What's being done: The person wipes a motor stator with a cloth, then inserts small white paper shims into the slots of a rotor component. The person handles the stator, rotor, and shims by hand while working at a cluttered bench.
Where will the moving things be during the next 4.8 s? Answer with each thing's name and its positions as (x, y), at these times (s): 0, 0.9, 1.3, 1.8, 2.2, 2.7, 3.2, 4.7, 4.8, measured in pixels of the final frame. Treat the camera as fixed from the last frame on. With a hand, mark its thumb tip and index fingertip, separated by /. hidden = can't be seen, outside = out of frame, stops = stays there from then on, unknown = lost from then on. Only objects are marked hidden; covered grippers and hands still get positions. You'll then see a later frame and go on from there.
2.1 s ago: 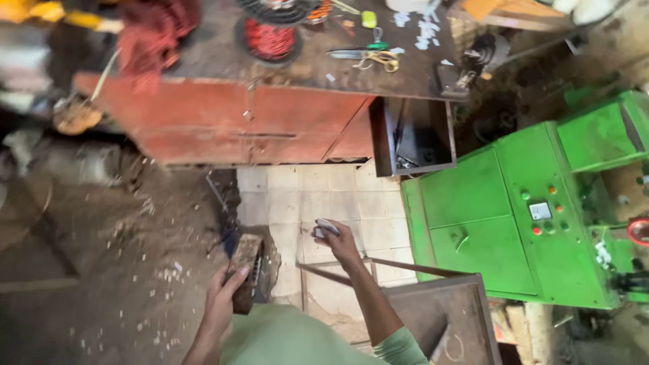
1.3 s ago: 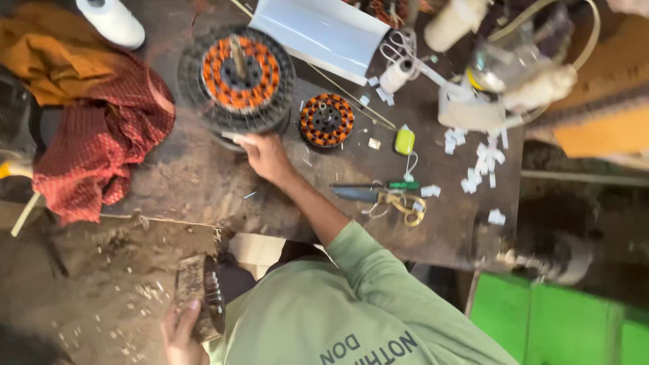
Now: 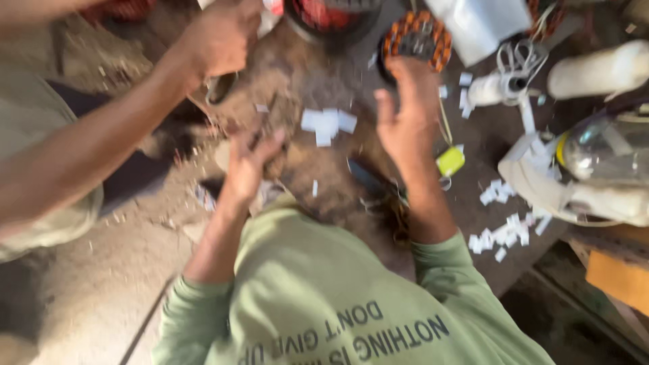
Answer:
rusty slotted stator ring: (266, 137) (272, 74) (266, 110) (266, 105) (254, 106) (260, 105) (256, 106) (258, 106) (261, 104)
white paper shim: hidden hidden hidden (334, 130) (273, 129) (301, 126) (284, 131) stops
left hand: (274, 130)/(271, 117) (263, 79)/(255, 68) (237, 103)/(247, 99) (238, 96)/(243, 83) (218, 98)/(237, 89) (223, 94)/(238, 87) (219, 101)/(236, 92) (224, 102)/(237, 86) (224, 100)/(231, 85)
right hand: (380, 92)/(392, 64) (352, 133)/(351, 121) (341, 147)/(343, 132) (340, 139)/(341, 129) (272, 137)/(281, 128) (300, 130)/(302, 126) (284, 140)/(284, 128) (283, 140)/(285, 128) (290, 136)/(289, 126)

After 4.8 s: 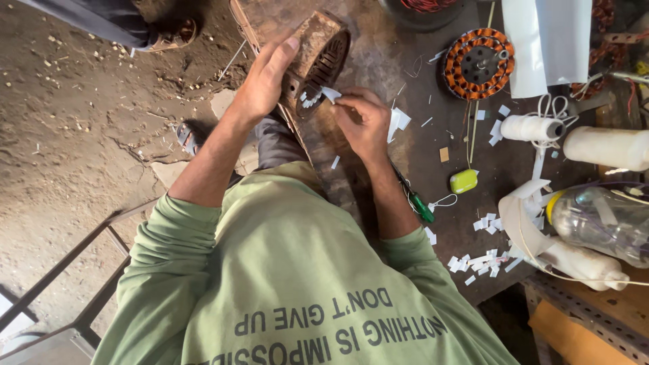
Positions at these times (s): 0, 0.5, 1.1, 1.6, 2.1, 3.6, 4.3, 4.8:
rusty slotted stator ring: (317, 61) (317, 63) (329, 73) (330, 86) (298, 89) (311, 93) (311, 95) (321, 108)
white paper shim: hidden hidden hidden (390, 139) (318, 117) (316, 117) hidden hidden
left hand: (289, 40)/(290, 30) (292, 49)/(292, 34) (310, 60)/(308, 42) (327, 99)/(323, 85) (270, 75)/(266, 61) (294, 95)/(282, 73) (299, 100)/(285, 74) (317, 118)/(312, 101)
right hand: (332, 105)/(335, 95) (325, 94)/(342, 74) (370, 93)/(382, 85) (393, 140)/(392, 127) (318, 126)/(323, 116) (326, 114)/(337, 100) (325, 108)/(343, 90) (384, 112)/(392, 103)

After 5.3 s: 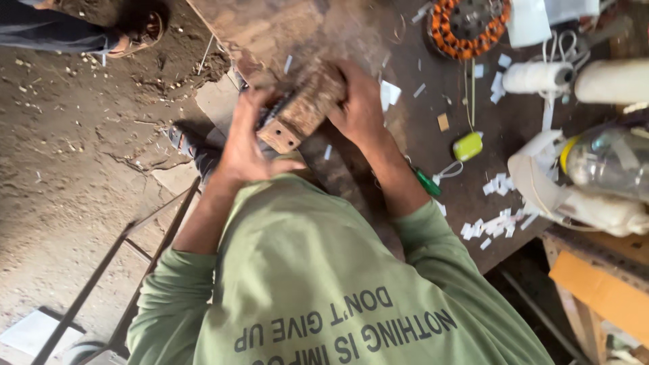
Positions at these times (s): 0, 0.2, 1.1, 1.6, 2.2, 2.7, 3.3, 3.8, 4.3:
rusty slotted stator ring: (302, 105) (313, 116) (334, 118) (331, 105) (344, 80) (313, 91) (297, 90) (303, 95) (297, 90)
white paper shim: hidden hidden hidden hidden hidden (419, 92) (314, 119) (314, 119) (309, 114)
left hand: (302, 162)/(271, 89) (307, 144)/(270, 87) (296, 106)/(293, 94) (314, 119)/(283, 66) (337, 119)/(344, 46) (315, 113)/(297, 54) (297, 109)/(272, 50) (303, 119)/(280, 57) (296, 109)/(272, 49)
right hand: (317, 93)/(329, 58) (332, 107)/(357, 83) (351, 107)/(379, 103) (343, 93)/(369, 76) (398, 104)/(408, 87) (419, 100)/(432, 84) (315, 129)/(319, 119) (322, 123)/(325, 125) (316, 116)/(321, 120)

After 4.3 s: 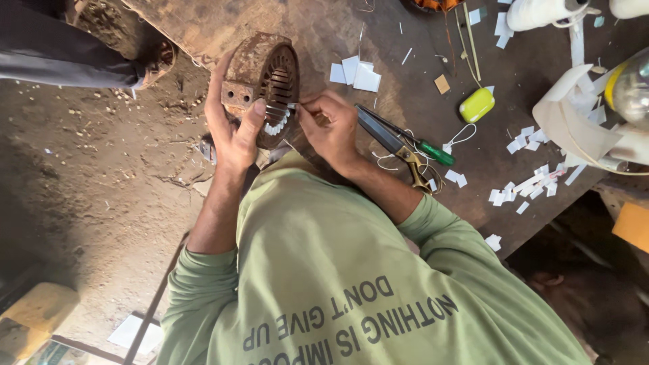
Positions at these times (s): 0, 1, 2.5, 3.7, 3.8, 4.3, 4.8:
white paper shim: hidden hidden (329, 102) (298, 107) (300, 109) (303, 109) hidden
left hand: (262, 107)/(230, 53) (260, 115)/(233, 57) (257, 88)/(230, 56) (268, 97)/(237, 53) (272, 98)/(239, 55) (269, 101)/(237, 53) (275, 106)/(244, 53)
right hand: (299, 107)/(304, 110) (299, 107)/(310, 78) (336, 109)/(334, 98) (306, 108)/(310, 112) (307, 109)/(312, 113) (310, 119)/(308, 110) (302, 105)/(312, 77)

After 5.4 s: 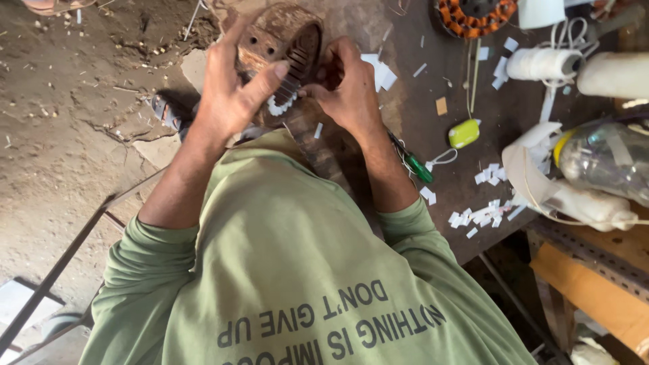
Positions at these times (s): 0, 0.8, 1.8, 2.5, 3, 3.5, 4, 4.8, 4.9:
rusty slotted stator ring: (282, 57) (277, 46) (303, 47) (296, 42) (293, 40) (293, 41) (292, 43) (288, 63) (285, 64)
white paper shim: hidden (339, 85) hidden (311, 74) (304, 77) (300, 79) hidden hidden hidden
left hand: (280, 72)/(258, 14) (283, 39)/outside (323, 65)/(302, 4) (307, 41)/outside (299, 37)/outside (301, 38)/outside (303, 45)/outside (302, 75)/(283, 16) (296, 76)/(275, 15)
right hand: (303, 88)/(331, 64) (353, 87)/(356, 69) (324, 76)/(327, 79) (320, 79)/(323, 82) (310, 77)/(315, 82) (309, 89)/(312, 84) (317, 73)/(344, 50) (380, 91)/(378, 71) (377, 95)/(375, 73)

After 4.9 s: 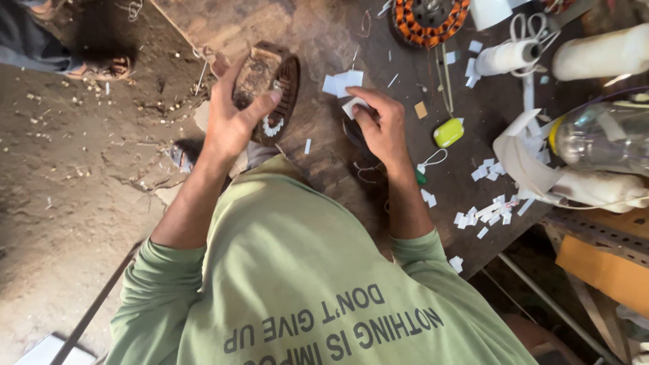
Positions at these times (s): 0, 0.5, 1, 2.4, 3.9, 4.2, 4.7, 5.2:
white paper shim: (354, 107) (287, 113) (292, 118) (284, 121) hidden hidden hidden hidden
white paper shim: hidden hidden hidden hidden (342, 97) (286, 113) stops
left hand: (276, 98)/(255, 53) (272, 105)/(255, 61) (271, 108)/(244, 58) (271, 115)/(244, 59) (270, 112)/(246, 61) (259, 111)/(236, 66) (274, 115)/(249, 59) (274, 112)/(248, 57)
right hand: (356, 108)/(350, 89) (288, 124)/(291, 114) (298, 121)/(300, 121) (284, 114)/(305, 82) (343, 114)/(346, 100) (289, 124)/(291, 112) (299, 119)/(302, 119) (295, 112)/(301, 118)

